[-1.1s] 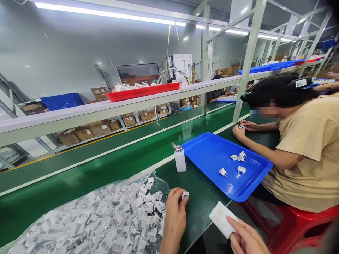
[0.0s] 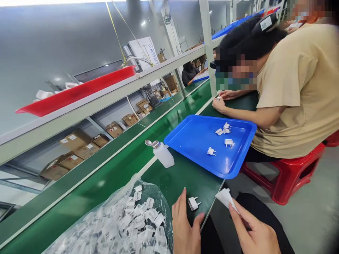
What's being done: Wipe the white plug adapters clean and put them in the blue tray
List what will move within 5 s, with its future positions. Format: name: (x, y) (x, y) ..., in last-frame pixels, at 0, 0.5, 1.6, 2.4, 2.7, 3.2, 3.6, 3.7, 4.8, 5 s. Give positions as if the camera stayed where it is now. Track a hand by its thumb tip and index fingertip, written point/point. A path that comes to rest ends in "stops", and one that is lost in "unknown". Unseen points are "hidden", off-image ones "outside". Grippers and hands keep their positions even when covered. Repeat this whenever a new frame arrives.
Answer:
white plug adapter: (193, 203) (193, 203) (193, 203) (187, 200) (185, 199) (185, 197) hidden hidden (189, 201) (189, 201)
white wiping cloth: (226, 198) (193, 205) hidden (211, 207) (213, 207) (188, 200) (187, 201) (187, 202) (208, 199) (208, 194)
left hand: (192, 212)/(185, 191) (197, 234)/(190, 203) (191, 219)/(185, 199) (183, 201)/(188, 198) (178, 207)/(176, 193) (184, 219)/(180, 196) (188, 222)/(184, 195) (189, 222)/(184, 195) (183, 221)/(180, 196) (182, 212)/(180, 190)
right hand: (229, 211)/(225, 199) (202, 221)/(191, 200) unknown

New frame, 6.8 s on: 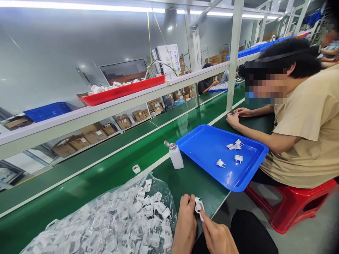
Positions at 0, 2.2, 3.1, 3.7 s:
white plug adapter: (198, 202) (198, 212) (201, 215) (198, 217)
white wiping cloth: (199, 207) (204, 206) (210, 210) (219, 201)
left hand: (194, 202)/(201, 202) (200, 220)/(205, 222) (205, 223)/(210, 231) (196, 222)/(206, 221)
right hand: (206, 220)/(196, 204) (217, 223)/(216, 205) (212, 220)/(203, 202) (226, 206)/(216, 213)

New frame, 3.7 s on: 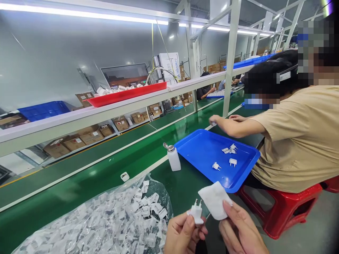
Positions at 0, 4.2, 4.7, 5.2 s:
white plug adapter: (196, 214) (206, 214) (208, 213) (209, 209)
left hand: (194, 217)/(203, 218) (205, 220)/(204, 210) (201, 222)/(206, 212) (205, 213)/(206, 202)

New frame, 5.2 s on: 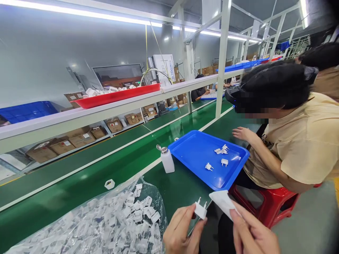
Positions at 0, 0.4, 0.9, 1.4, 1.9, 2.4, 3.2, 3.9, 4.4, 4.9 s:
white plug adapter: (201, 210) (205, 186) (205, 197) (208, 201) (206, 175) (208, 171) stops
white wiping cloth: hidden (241, 203) (216, 208) (218, 215) (240, 199) (233, 197) (182, 176) (186, 176) (187, 179) (187, 180)
left hand: (196, 215)/(196, 204) (210, 192)/(203, 179) (210, 207)/(205, 195) (198, 210)/(204, 198) (208, 180)/(207, 172) (215, 171)/(221, 176) (167, 156)/(162, 155) (169, 171)/(175, 163) (177, 168)/(179, 162) (177, 168)/(178, 162)

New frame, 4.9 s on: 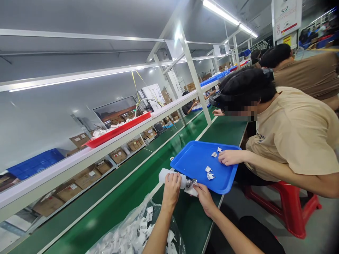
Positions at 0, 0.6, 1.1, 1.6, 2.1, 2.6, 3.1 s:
white wiping cloth: (192, 190) (192, 188) (192, 186) (192, 189) (193, 190) (194, 191) (198, 198)
white dispenser bottle with metal cap: (174, 179) (176, 181) (175, 179) (167, 177) (170, 178) stops
white plug adapter: hidden hidden hidden hidden (171, 235) (181, 221) (190, 225)
left hand: (181, 180)/(181, 175) (178, 183)/(180, 177) (179, 175)/(175, 171) (169, 170)/(165, 169) (174, 234)/(175, 231) (178, 220)/(182, 217) (191, 237)/(185, 217)
right hand: (191, 182)/(189, 180) (191, 183)/(189, 181) (194, 182)/(191, 181) (192, 184)/(191, 184) (194, 187)/(193, 186) (194, 186)/(193, 185) (198, 193)/(197, 194)

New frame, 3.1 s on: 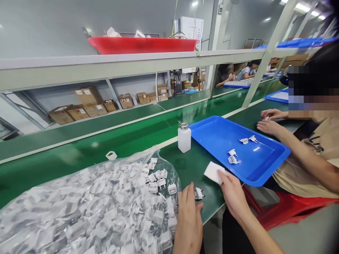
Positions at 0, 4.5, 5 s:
white plug adapter: (198, 193) outside outside
left hand: (197, 204)/(195, 184) outside unknown

